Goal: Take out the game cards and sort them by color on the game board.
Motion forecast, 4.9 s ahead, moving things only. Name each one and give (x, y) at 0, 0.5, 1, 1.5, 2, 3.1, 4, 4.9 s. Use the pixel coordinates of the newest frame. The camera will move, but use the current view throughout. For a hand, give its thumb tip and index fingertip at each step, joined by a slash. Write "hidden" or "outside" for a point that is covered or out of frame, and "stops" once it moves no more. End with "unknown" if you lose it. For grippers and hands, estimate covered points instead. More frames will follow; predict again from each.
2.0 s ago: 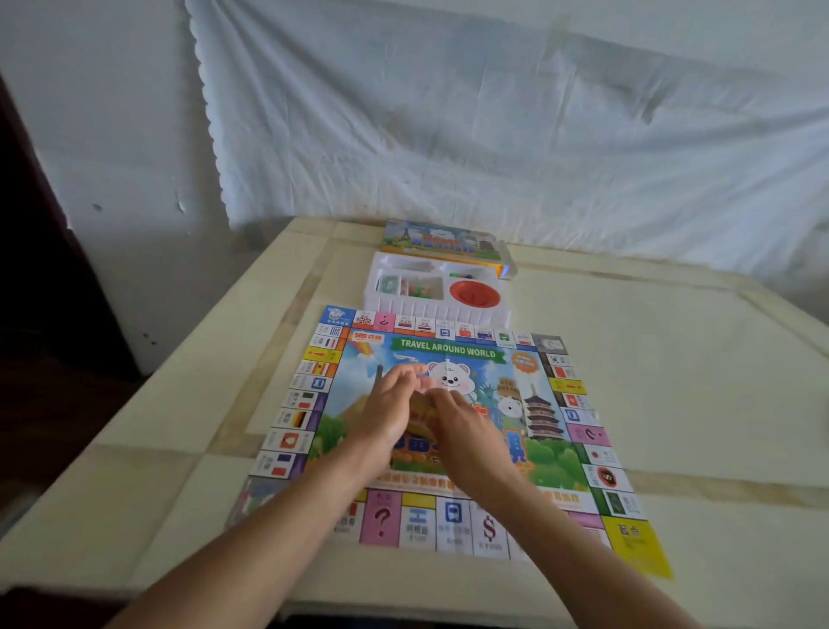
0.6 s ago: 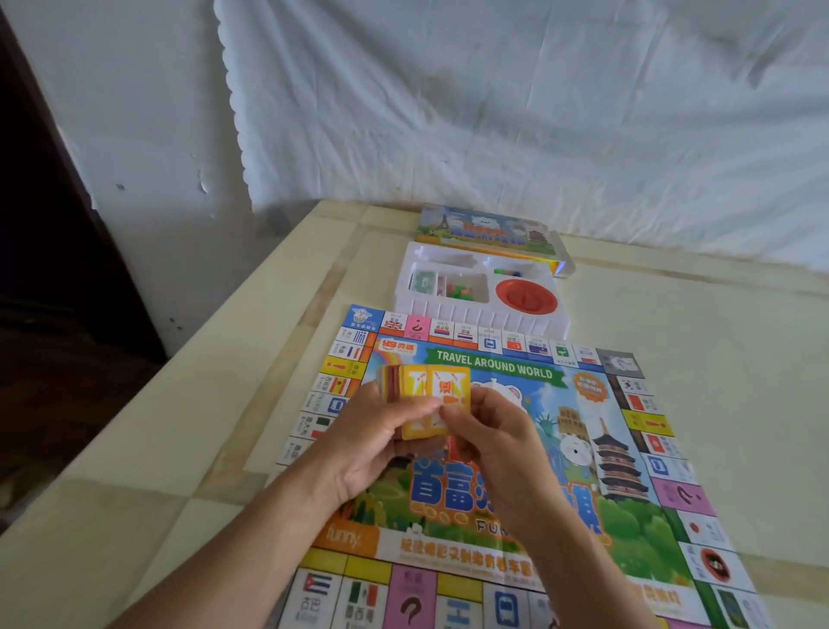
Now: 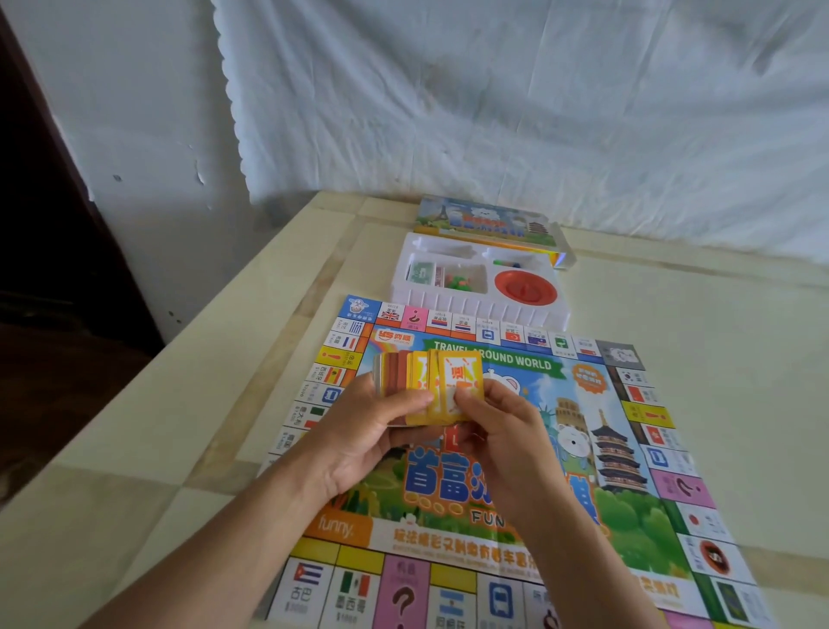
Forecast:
stack of yellow cards: (447, 385) (453, 383) (465, 384) (470, 384) (453, 389) (448, 391) (436, 395) (383, 342)
stack of red cards: (396, 372) (403, 368) (418, 378) (416, 386) (404, 384) (376, 370) (391, 378) (318, 357)
stack of blue and white cards: hidden (376, 372) (380, 376) (380, 378) hidden (358, 357) (372, 362) (294, 351)
left hand: (438, 395)/(443, 370) (435, 391)/(440, 368) (438, 394)/(444, 372) (434, 389)/(444, 372) (435, 406)/(440, 379) (408, 380)/(406, 358) (428, 395)/(424, 370) (347, 366)/(338, 350)
right hand: (457, 391)/(447, 401) (457, 393)/(447, 401) (466, 388)/(454, 393) (472, 386)/(464, 402) (460, 391)/(453, 405) (458, 397)/(446, 368) (438, 401)/(428, 415) (412, 337)/(403, 333)

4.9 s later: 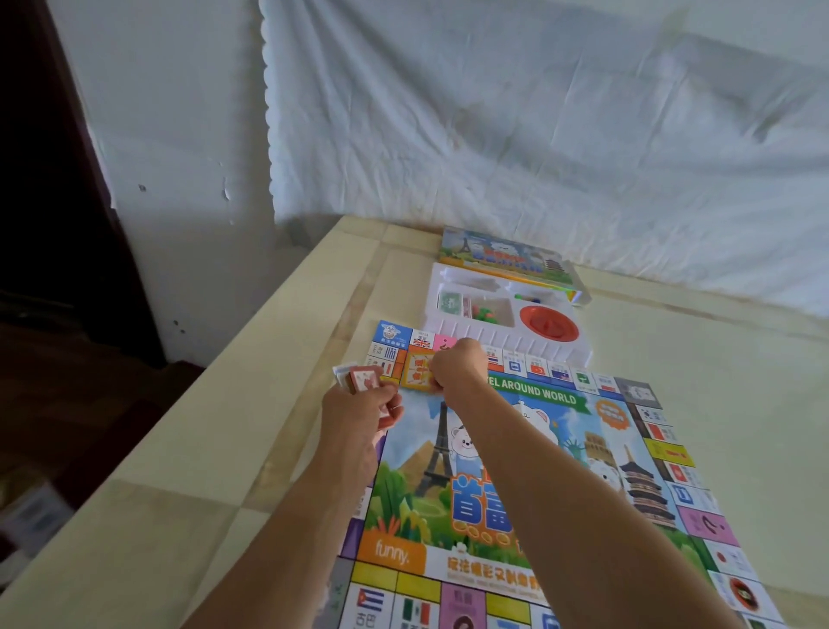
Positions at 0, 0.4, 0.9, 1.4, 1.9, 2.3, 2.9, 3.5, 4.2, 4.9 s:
stack of red cards: (367, 383) (369, 384) (394, 394) (474, 425) (487, 418) (488, 414) (489, 414) (491, 415) (500, 419) (489, 443)
stack of yellow cards: hidden hidden hidden hidden hidden (430, 401) (434, 401) (438, 406) (452, 418) (454, 421)
stack of blue and white cards: (343, 376) (346, 377) (358, 379) (435, 408) (427, 404) (420, 401) (421, 399) (421, 399) (432, 392) (439, 394)
left hand: (394, 393)/(386, 377) (397, 393)/(386, 378) (419, 383)/(416, 377) (494, 431)/(500, 416) (486, 431)/(480, 409) (483, 424)/(479, 403) (481, 425)/(478, 401) (483, 420)/(474, 394) (479, 423)/(477, 402) (472, 419)/(487, 403)
right hand: (448, 367)/(442, 362) (450, 360)/(442, 357) (444, 366)/(443, 370) (491, 429)/(490, 420) (507, 436)/(505, 431) (510, 435)/(505, 431) (515, 434)/(507, 431) (511, 434)/(498, 432) (513, 431)/(498, 429) (512, 472)/(501, 441)

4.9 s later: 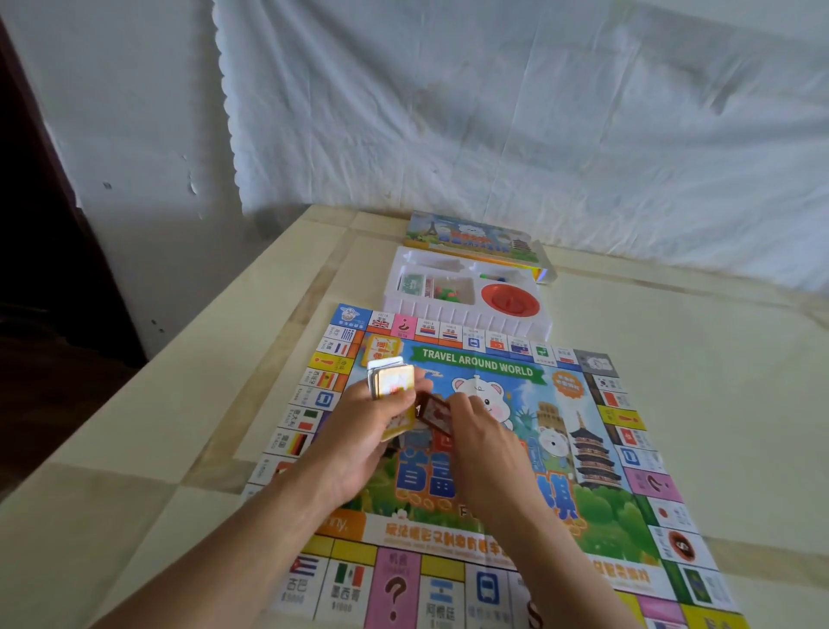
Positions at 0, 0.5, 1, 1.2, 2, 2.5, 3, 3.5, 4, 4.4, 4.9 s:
stack of red cards: (435, 414) (444, 411) (426, 396) (429, 409) (430, 405) (428, 405) (430, 357) (419, 355) stops
stack of yellow cards: (396, 393) (380, 387) (383, 386) (387, 389) (389, 408) (388, 410) (344, 390) (343, 391) (344, 391) (357, 385) (418, 397)
stack of blue and white cards: (381, 367) (366, 367) (374, 366) (381, 369) hidden hidden hidden hidden hidden hidden (376, 383)
left hand: (414, 390)/(429, 374) (398, 388)/(411, 375) (425, 397)/(423, 391) (428, 403)/(423, 389) (430, 405)/(449, 398) (428, 408)/(444, 404) (368, 360)/(375, 367) (363, 356)/(371, 364) (363, 358)/(373, 365) (367, 355)/(383, 356) (422, 395)/(435, 379)
right hand: (458, 441)/(447, 411) (456, 412)/(454, 420) (434, 401)/(432, 394) (418, 439)/(432, 353) (405, 442)/(426, 359) (410, 435)/(423, 360) (418, 376)/(425, 329) (413, 377)/(413, 354) (413, 379)/(413, 359) (438, 354)/(438, 323) (425, 395)/(433, 387)

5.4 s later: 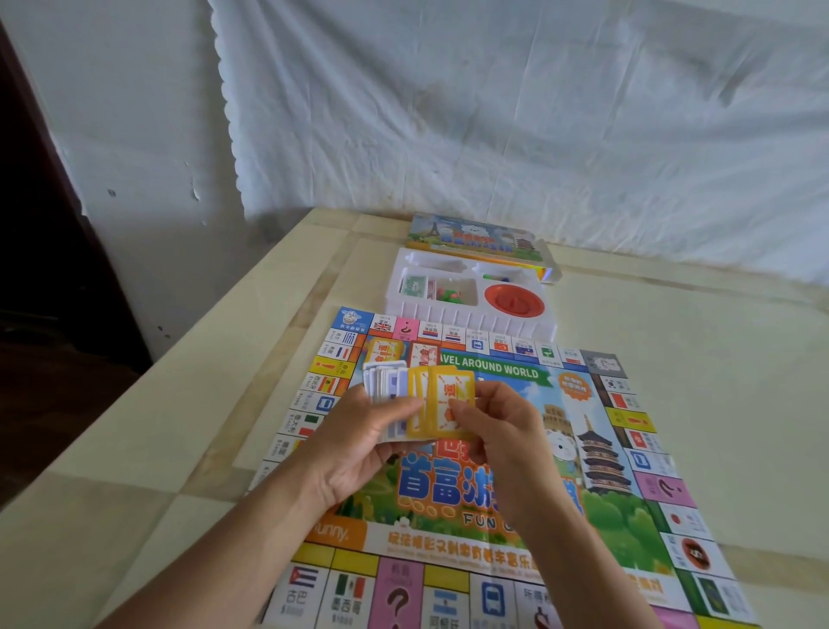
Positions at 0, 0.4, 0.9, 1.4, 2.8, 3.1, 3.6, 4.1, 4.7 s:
stack of yellow cards: (442, 401) (442, 404) (442, 418) (420, 403) (426, 411) (419, 349) (379, 351) stops
stack of blue and white cards: (387, 393) (392, 394) (373, 383) (374, 385) (388, 405) (319, 375) (318, 376) (342, 378) (429, 393)
left hand: (427, 405)/(433, 393) (429, 402)/(429, 394) (393, 394)/(405, 374) (419, 394)/(413, 384) (426, 404)/(443, 399) (348, 358)/(345, 363) (345, 360)/(343, 364) (354, 355)/(359, 349) (432, 404)/(446, 406)
right hand: (453, 403)/(451, 401) (445, 406)/(441, 400) (470, 430)/(451, 419) (420, 415)/(432, 377) (407, 444)/(425, 360) (404, 376)/(417, 311) (369, 368)/(377, 330) (381, 337)/(386, 306) (456, 408)/(456, 411)

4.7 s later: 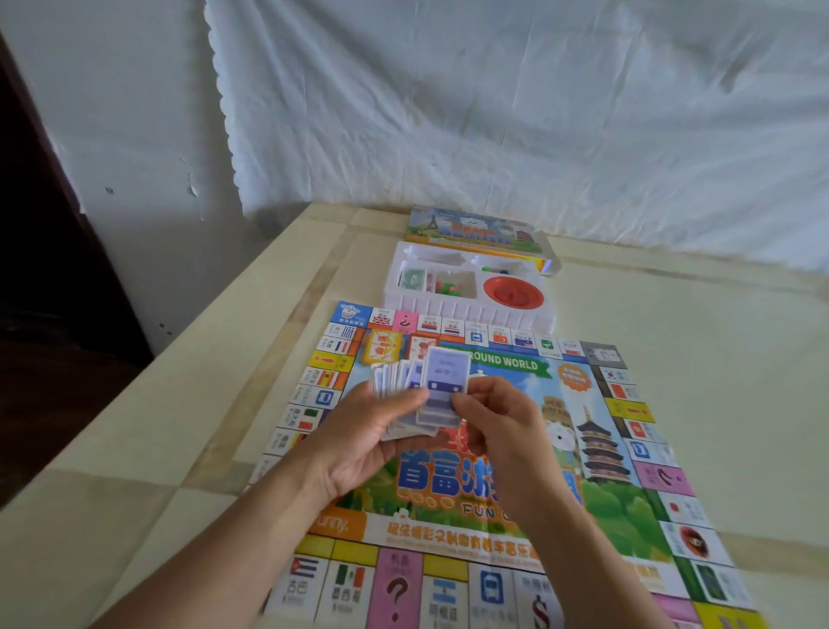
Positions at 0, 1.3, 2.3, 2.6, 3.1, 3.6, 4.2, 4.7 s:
stack of blue and white cards: (427, 385) (429, 394) (434, 388) (433, 385) (426, 382) (425, 387) (432, 396) (411, 436)
left hand: (429, 397)/(444, 398) (425, 401)/(433, 384) (416, 389)/(429, 376) (418, 393)/(428, 368) (415, 387)/(419, 363) (421, 395)/(423, 370) (405, 345)/(438, 350) (400, 361)/(421, 353)
right hand: (454, 400)/(454, 403) (463, 402)/(452, 399) (478, 395)/(467, 390) (479, 397)/(470, 390) (472, 404)/(466, 388) (462, 407)/(450, 396) (451, 394)/(432, 388) (425, 445)/(410, 417)

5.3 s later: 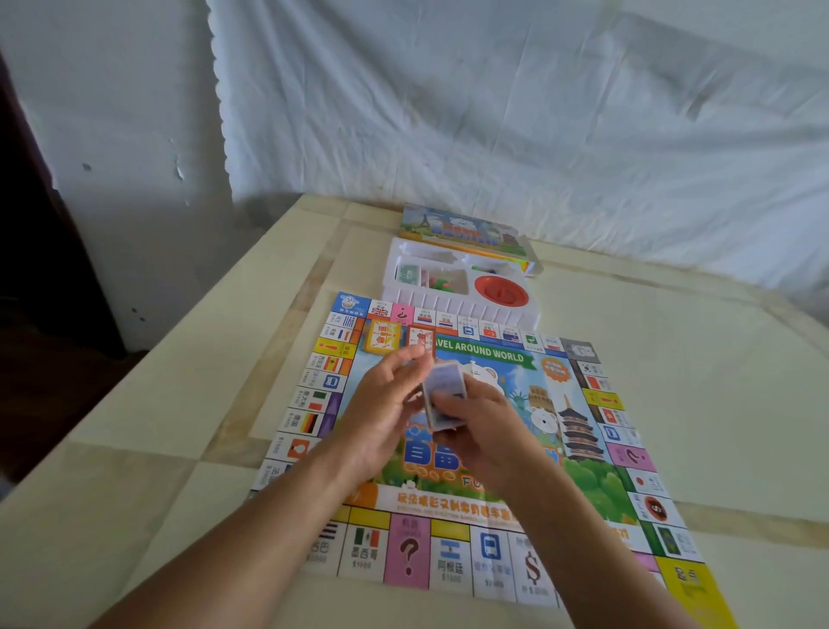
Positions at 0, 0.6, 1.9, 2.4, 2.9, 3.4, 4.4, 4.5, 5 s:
stack of blue and white cards: (443, 394) (431, 406) (458, 348) stops
stack of green play money: (408, 274) (408, 274) (408, 274) (408, 274) (408, 274) (408, 274) (402, 269) (402, 269) (415, 245)
left hand: (436, 352)/(433, 352) (432, 369)/(454, 375) (400, 358)/(423, 367) (402, 356)/(425, 366) (389, 343)/(406, 339) (348, 288)/(362, 280) (340, 296)/(354, 287) stops
right hand: (430, 398)/(420, 390) (424, 446)/(426, 356) (450, 371)/(451, 326) (451, 373)/(451, 334) (448, 344)/(453, 312) (437, 261)/(435, 255) (400, 265)/(418, 269) (400, 267)/(418, 269) (414, 253)/(420, 247)

